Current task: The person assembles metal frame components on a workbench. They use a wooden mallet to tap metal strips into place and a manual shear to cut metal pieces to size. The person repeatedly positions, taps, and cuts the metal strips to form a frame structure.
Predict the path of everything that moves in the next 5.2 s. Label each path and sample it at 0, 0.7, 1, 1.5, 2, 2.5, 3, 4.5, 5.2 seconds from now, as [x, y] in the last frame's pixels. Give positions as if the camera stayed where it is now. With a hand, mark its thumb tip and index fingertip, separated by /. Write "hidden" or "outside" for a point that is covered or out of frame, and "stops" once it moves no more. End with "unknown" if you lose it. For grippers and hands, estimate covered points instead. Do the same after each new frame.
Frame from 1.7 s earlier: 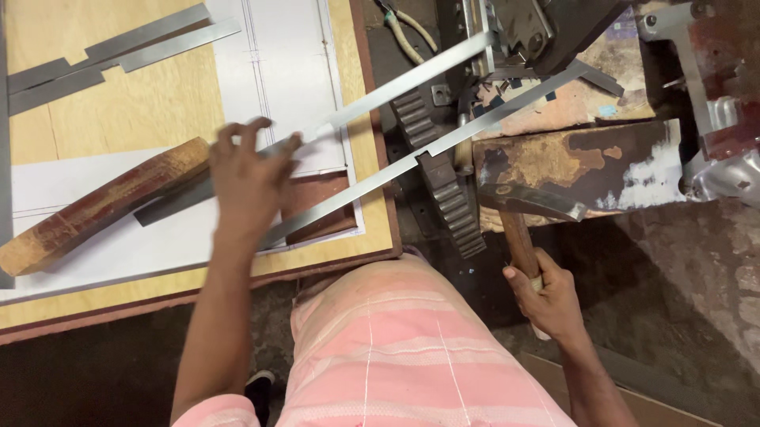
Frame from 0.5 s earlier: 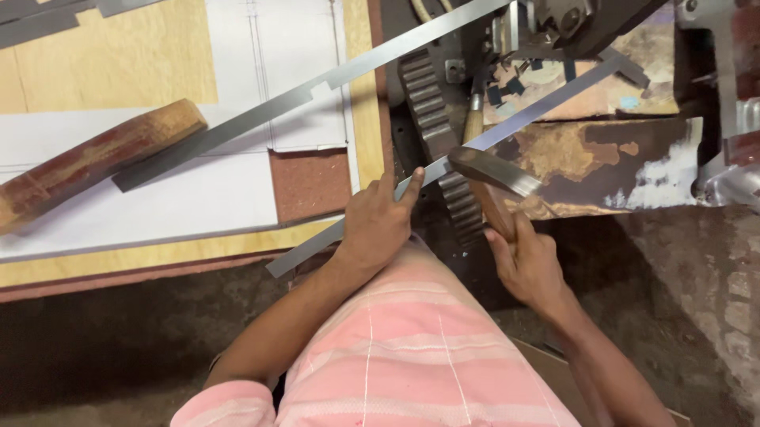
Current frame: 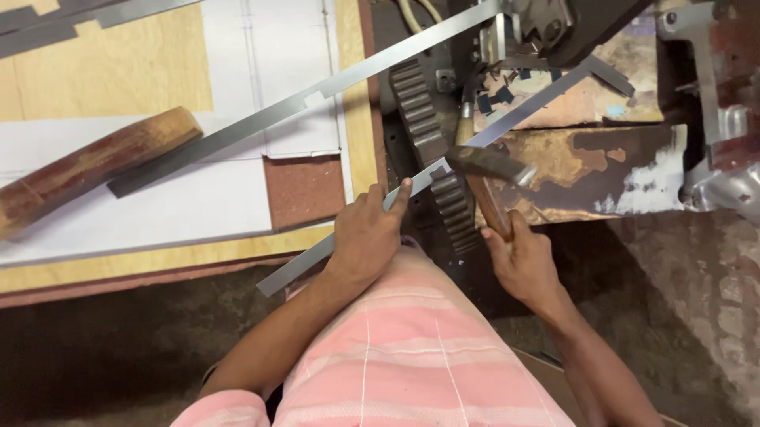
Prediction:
hammer with wooden handle: [494, 211] [543, 222] [544, 199] [548, 207] stops
wooden block mallet: [93, 170] [93, 170] [93, 170] [93, 170] [93, 170] [93, 170] [99, 76] [471, 165] [473, 117]
long notched steel strip: [437, 170] [347, 160] [315, 127] [129, 208] outside outside outside outside [183, 37]
long notched steel strip: [313, 95] [313, 95] [306, 107] [152, 150] outside outside [41, 74] [39, 39] [35, 35]
left hand: [390, 216]/[409, 181] [285, 187]/[287, 167] [258, 145]/[252, 121] [81, 252]/[85, 229] outside outside/[5, 228] [32, 246]/[47, 220] [3, 150]/[20, 133] [211, 147]/[195, 113]
right hand: [484, 228]/[499, 219] [540, 244]/[554, 228] [539, 234]/[562, 225] [462, 337]/[442, 305] outside outside [205, 75]/[194, 25] [474, 147]/[500, 133] [419, 148]/[434, 134]

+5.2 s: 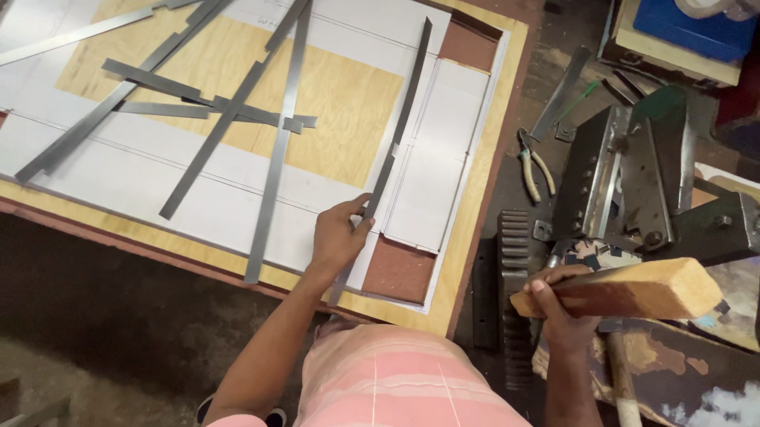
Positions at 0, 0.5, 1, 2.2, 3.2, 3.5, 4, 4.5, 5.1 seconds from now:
wooden block mallet: [612, 293] [623, 247] [548, 159] [473, 109] [470, 147] [381, 161] [341, 246] [404, 319] [358, 358]
long notched steel strip: [393, 149] [423, 144] [429, 148] [425, 146] [406, 146] [377, 208] [429, 184] [438, 121] [405, 139]
left hand: [370, 221]/[369, 194] [386, 209]/[393, 185] [405, 201]/[411, 177] [404, 196]/[411, 177] [374, 252]/[376, 245] [365, 250]/[367, 241] [406, 237]/[410, 210] [411, 219]/[421, 168] [374, 236]/[390, 189]
right hand: [536, 283]/[554, 278] [544, 268]/[567, 256] [519, 228]/[542, 190] [470, 182]/[476, 144] [474, 135]/[503, 105] [389, 136]/[404, 117] [444, 174]/[459, 159] [470, 270]/[459, 237] [433, 338]/[406, 304]

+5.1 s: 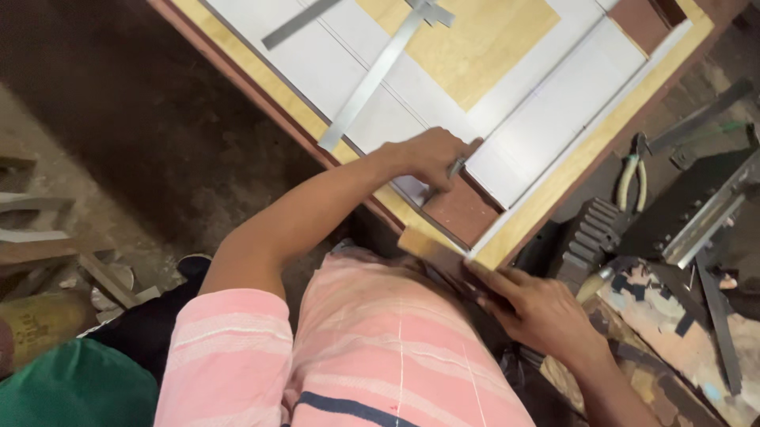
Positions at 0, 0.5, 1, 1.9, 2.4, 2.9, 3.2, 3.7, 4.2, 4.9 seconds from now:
wooden block mallet: [463, 270] [449, 261] [443, 262] [697, 37] [628, 19] [614, 105] [603, 115] [587, 107] outside outside
long notched steel strip: [531, 90] [518, 93] [522, 98] outside stops
long notched steel strip: [418, 12] [418, 12] [418, 12] [418, 12] [418, 12] [418, 12] outside outside outside outside
left hand: [440, 182]/[474, 142] [432, 179]/[464, 138] [427, 186]/[462, 138] [450, 179]/[444, 131] [445, 179]/[441, 133] [458, 168]/[453, 124] [363, 110]/[351, 82] [318, 148]/[322, 124] outside outside
right hand: [482, 296]/[468, 253] [472, 290]/[453, 247] [469, 297]/[450, 252] [755, 19]/outside outside [638, 76]/[666, 61] [631, 87]/[635, 89] [591, 85]/[603, 82] outside outside

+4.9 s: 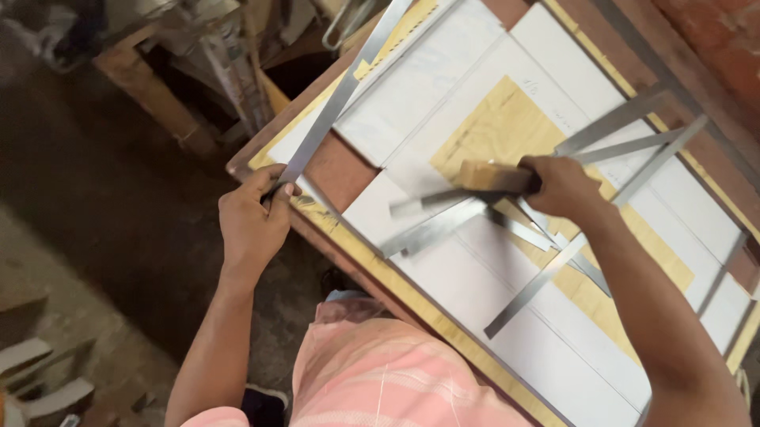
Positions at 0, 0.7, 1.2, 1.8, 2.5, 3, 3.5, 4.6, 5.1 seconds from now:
wooden block mallet: [501, 179] [598, 193] [576, 163] [580, 159] [630, 51] [549, 58] [526, 80] [522, 147] [505, 162]
long notched steel strip: [356, 69] [427, 94] [434, 95] [438, 90] [440, 103] [434, 106] [429, 108] [428, 126] [423, 140]
long notched steel strip: [558, 160] [568, 164] [560, 186] stops
long notched steel strip: [534, 168] [599, 186] [582, 207] stops
long notched steel strip: [537, 172] [604, 171] [580, 196] stops
left hand: [288, 189]/[286, 170] [352, 186]/[358, 152] [349, 199]/[358, 165] [355, 194]/[363, 162] [343, 187]/[364, 163] [345, 185]/[360, 161] [352, 184]/[363, 162] [361, 201]/[360, 193] [359, 201]/[358, 197]
right hand: [525, 192]/[520, 172] [563, 198]/[565, 181] [523, 215]/[526, 189] [518, 214]/[513, 200] [543, 122]/[588, 83] [511, 117]/[534, 79] [490, 155]/[505, 117] [496, 203]/[537, 168] [483, 229]/[510, 187]

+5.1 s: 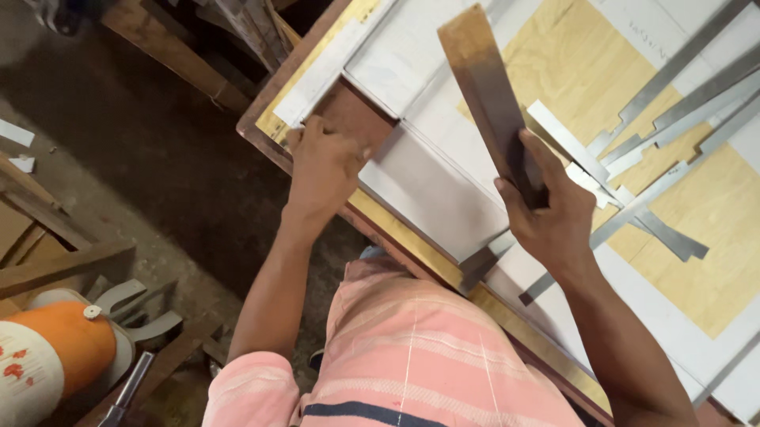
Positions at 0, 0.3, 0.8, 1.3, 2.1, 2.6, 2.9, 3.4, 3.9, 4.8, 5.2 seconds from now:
wooden block mallet: [494, 109] [471, 91] [525, 7] [515, 21] [597, 269] [673, 257] stops
long notched steel strip: [427, 85] [419, 78] [435, 50] [457, 46] [453, 69] [453, 69] [453, 69] [453, 69] [453, 69] [453, 69] hidden
long notched steel strip: [651, 145] [651, 145] [651, 145] [651, 145] [651, 145] [651, 145] [651, 145] [618, 156] [617, 140] outside outside
left hand: [368, 158]/[367, 154] [353, 162]/[358, 160] [349, 165]/[353, 160] [344, 166]/[344, 165] [337, 151]/[340, 142] [525, 250]/[525, 201] [504, 214]/[503, 200] [481, 194]/[473, 173] [501, 138]/[509, 138] [610, 402]/[612, 393] outside
right hand: [501, 180]/[530, 131] [493, 150]/[502, 97] [521, 67]/[557, 18] [520, 93]/[545, 41] [614, 326]/[634, 299] [682, 323]/[699, 310] [663, 387]/[674, 372] [691, 426]/[702, 419] outside outside outside

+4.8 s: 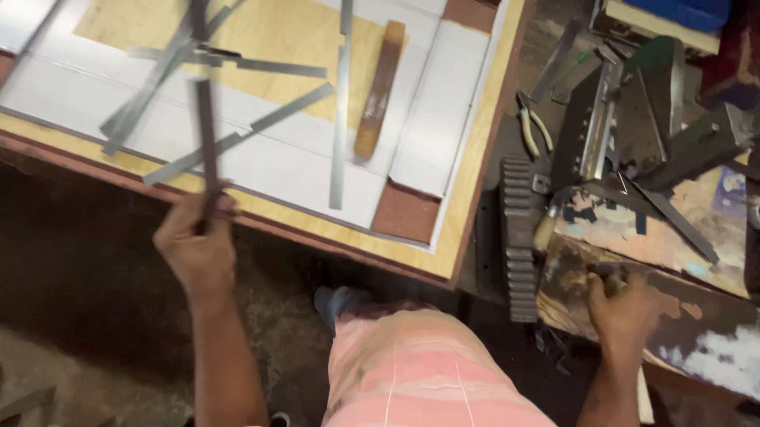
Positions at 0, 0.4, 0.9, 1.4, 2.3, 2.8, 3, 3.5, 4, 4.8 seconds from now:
hammer with wooden handle: [625, 320] [632, 322] [618, 360] [625, 266] [625, 255] [593, 310] [601, 356] [569, 359] [592, 363] [649, 396]
long notched steel strip: [344, 42] [344, 42] [344, 42] [344, 42] [344, 42] [344, 42] [344, 42] [344, 42] [341, 48] [542, 125]
long notched steel strip: [202, 71] [489, 260] [548, 233] [536, 229] [536, 238] [482, 256] [448, 251] [392, 128] [410, 89] [410, 89]
left hand: [231, 194]/[226, 184] [407, 284]/[406, 275] [453, 266]/[458, 245] [460, 268]/[466, 248] [462, 284]/[470, 259] [399, 279]/[402, 251] [351, 282]/[353, 253] [385, 171]/[378, 162] [347, 60]/[328, 57] [425, 178]/[448, 153]
right hand: [594, 276]/[624, 268] [601, 291]/[620, 289] [589, 330]/[582, 343] [576, 292]/[594, 265] [575, 287]/[594, 256] [556, 328]/[578, 315] [551, 352]/[555, 362] [533, 351]/[536, 363] [548, 356]/[557, 360] [611, 412]/[592, 377]

